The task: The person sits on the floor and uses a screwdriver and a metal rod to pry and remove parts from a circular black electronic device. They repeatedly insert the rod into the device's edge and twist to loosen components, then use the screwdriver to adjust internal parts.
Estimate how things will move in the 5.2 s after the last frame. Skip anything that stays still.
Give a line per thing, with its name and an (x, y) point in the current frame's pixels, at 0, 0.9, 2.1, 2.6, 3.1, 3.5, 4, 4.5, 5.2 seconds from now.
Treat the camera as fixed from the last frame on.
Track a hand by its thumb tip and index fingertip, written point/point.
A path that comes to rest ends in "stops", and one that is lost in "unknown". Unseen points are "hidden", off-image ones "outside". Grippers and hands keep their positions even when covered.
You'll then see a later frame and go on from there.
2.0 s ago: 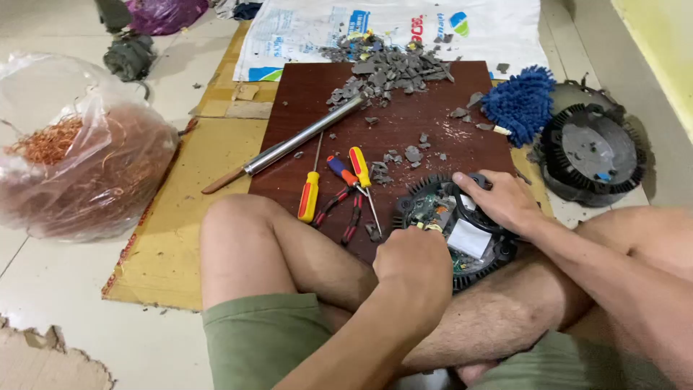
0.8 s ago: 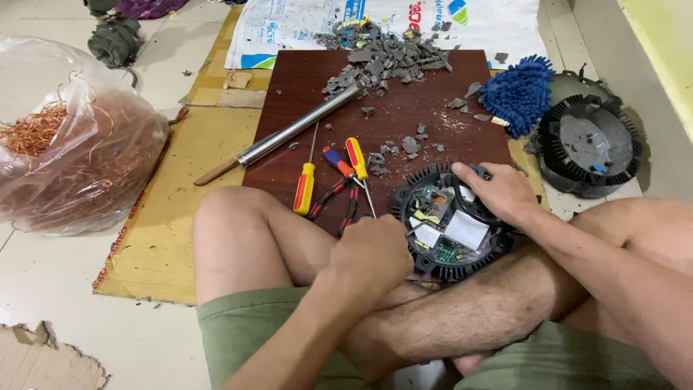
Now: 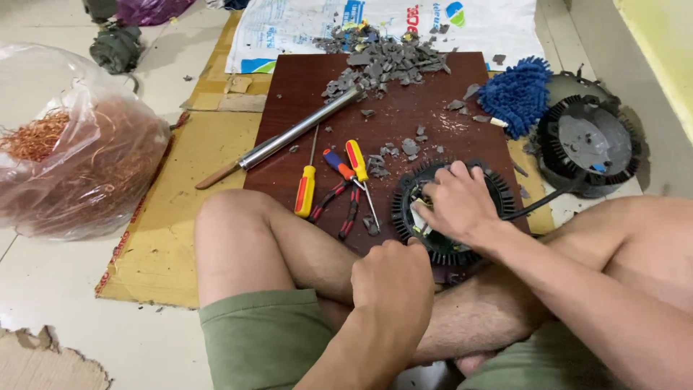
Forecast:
dark blue-handled screwdriver: hidden (404, 257) (384, 241) (398, 237) (395, 243) (412, 249) (404, 245) (417, 234) (419, 218)
left hand: (407, 269)/(413, 266) (401, 275)/(406, 255) (379, 258)/(385, 241) (391, 259)/(394, 240) (392, 245)/(402, 242) (392, 277)/(404, 266) (398, 267)/(407, 249) (413, 250)/(422, 238) (414, 245)/(420, 240)
right hand: (413, 206)/(433, 201) (414, 227)/(418, 208) (467, 145)/(467, 138) (432, 175)/(462, 159) (439, 186)/(463, 161) (441, 181)/(465, 161) (434, 178)/(457, 157) (434, 170)/(451, 156) (434, 168)/(455, 155)

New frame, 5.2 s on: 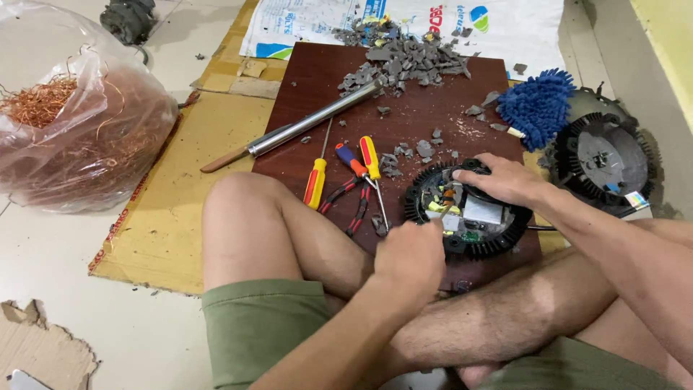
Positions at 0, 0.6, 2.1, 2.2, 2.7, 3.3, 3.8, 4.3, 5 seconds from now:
round black finned device with circuit board: (467, 209) (462, 210) (483, 215) (483, 214) (486, 207) (489, 219) (476, 220) (474, 220) (471, 222)
dark blue-handled screwdriver: (436, 222) (437, 221) (438, 241) (439, 241) (459, 233) (414, 253) (407, 252) (411, 249) (417, 245)
left hand: (430, 249)/(435, 245) (424, 246)/(431, 226) (433, 262)/(441, 248) (424, 270)/(438, 250) (463, 255)/(463, 237) (426, 255)/(429, 244) (419, 254)/(420, 242) (421, 252)/(423, 240) (407, 244)/(418, 245)
right hand: (453, 172)/(472, 160) (457, 218)/(455, 189) (479, 197)/(506, 161) (480, 195)/(505, 160) (486, 191)/(510, 162) (481, 202)/(490, 160) (471, 175)/(468, 162) (464, 211)/(480, 164) (473, 205)/(485, 162)

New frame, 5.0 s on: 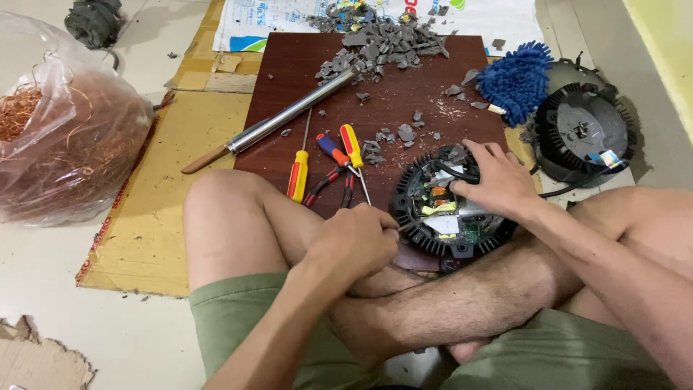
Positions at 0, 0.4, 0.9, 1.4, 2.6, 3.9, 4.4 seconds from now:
round black finned device with circuit board: (452, 204) (456, 203) (463, 204) (458, 204) (469, 204) (465, 195) (464, 191)
dark blue-handled screwdriver: (397, 230) (410, 224) (427, 188) hidden hidden (429, 228) (420, 221)
left hand: (387, 230)/(399, 230) (402, 227)/(415, 227) (433, 224)/(430, 226) (438, 255)/(431, 257) (446, 207)/(449, 211) (428, 253)/(432, 241) (457, 208)/(451, 212)
right hand: (454, 187)/(464, 143) (455, 188)/(466, 143) (438, 169)/(468, 144) (442, 165)/(462, 152) (458, 158)/(478, 149) (477, 151)/(498, 149) (465, 154)/(481, 145)

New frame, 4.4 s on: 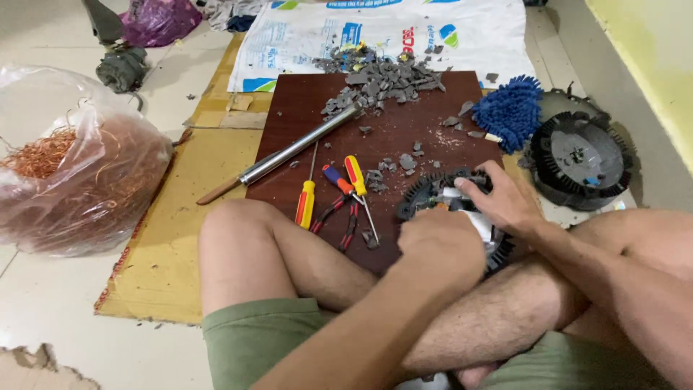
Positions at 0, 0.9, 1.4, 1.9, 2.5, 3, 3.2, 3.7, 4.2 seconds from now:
round black finned device with circuit board: (459, 214) (456, 224) (445, 224) (439, 217) (438, 214) (427, 201) (425, 200) (429, 195) (439, 205)
dark blue-handled screwdriver: (419, 243) (404, 230) (400, 238) (396, 245) (401, 247) (390, 218) (391, 214) (387, 217) (380, 228)
left hand: (453, 230)/(449, 235) (400, 240)/(410, 234) (379, 269)/(384, 258) (398, 264)/(400, 269) (394, 279)/(401, 260) (382, 226)/(396, 220) (381, 223)/(395, 224) (388, 207)/(398, 210) (382, 235)/(386, 224)
right hand: (460, 179)/(475, 170) (449, 214)/(462, 173) (406, 150)/(415, 134) (442, 167)/(448, 171) (448, 164)/(459, 175) (410, 200)/(469, 155) (419, 188)/(467, 155) (421, 186)/(456, 148) (435, 204)/(445, 149)

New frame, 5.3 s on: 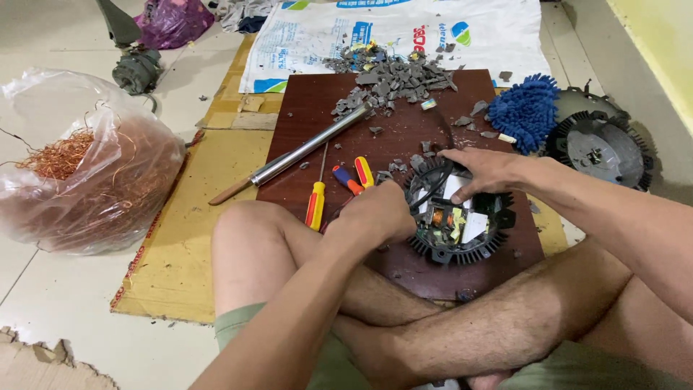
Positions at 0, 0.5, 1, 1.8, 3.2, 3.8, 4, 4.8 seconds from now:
dark blue-handled screwdriver: (410, 209) (406, 227) (398, 230) (387, 236) (324, 244) (326, 234) (328, 233) (349, 206)
blue and orange screwdriver: (349, 181) (349, 181) (349, 181) (349, 181) (380, 187) (468, 199) (461, 205) (452, 200)
left hand: (408, 224)/(389, 212) (398, 245)/(382, 234) (401, 239)/(407, 237) (378, 247)/(385, 236) (317, 232)/(329, 224) (325, 225)/(332, 228) (327, 226)/(334, 230) (327, 189)/(314, 188)
right hand: (450, 203)/(439, 151) (447, 203)/(456, 151) (450, 203)/(461, 153) (452, 203)/(462, 149) (374, 203)/(391, 198) (454, 211)/(454, 201) (451, 218)/(453, 207) (439, 210)/(450, 205)

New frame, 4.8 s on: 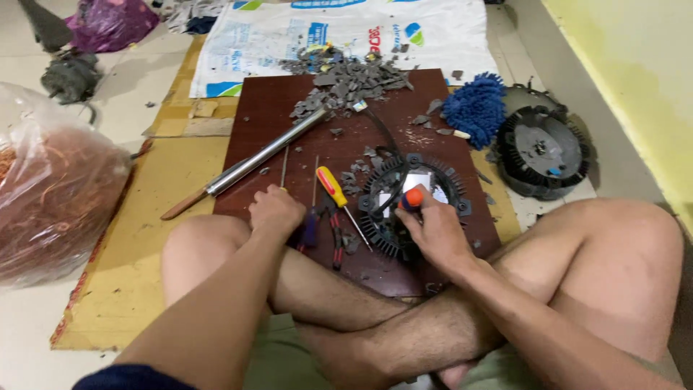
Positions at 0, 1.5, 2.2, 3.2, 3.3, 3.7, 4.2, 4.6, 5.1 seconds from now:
round black finned device with circuit board: (409, 206) (409, 206) (409, 206) (409, 206) (409, 206) (409, 206) (409, 206) (407, 205) (419, 233)
shiny metal rod: (266, 151) (325, 145) (414, 178) (400, 220) (406, 198) (410, 196) (302, 189) (312, 186) (344, 201)
left hand: (287, 196)/(274, 196) (337, 187)/(333, 208) (408, 254)/(382, 267) (399, 272)/(373, 285) (404, 261)/(379, 275) (408, 273)/(381, 283) (307, 196)/(297, 204) (320, 205)/(308, 194) (429, 185)/(419, 212)
right hand: (398, 211)/(409, 205) (399, 210)/(409, 201) (407, 210)/(406, 193) (410, 214)/(410, 203) (413, 213)/(412, 202) (401, 210)/(404, 214) (439, 190)/(430, 177) (427, 161)/(440, 177) (426, 181)/(438, 187)

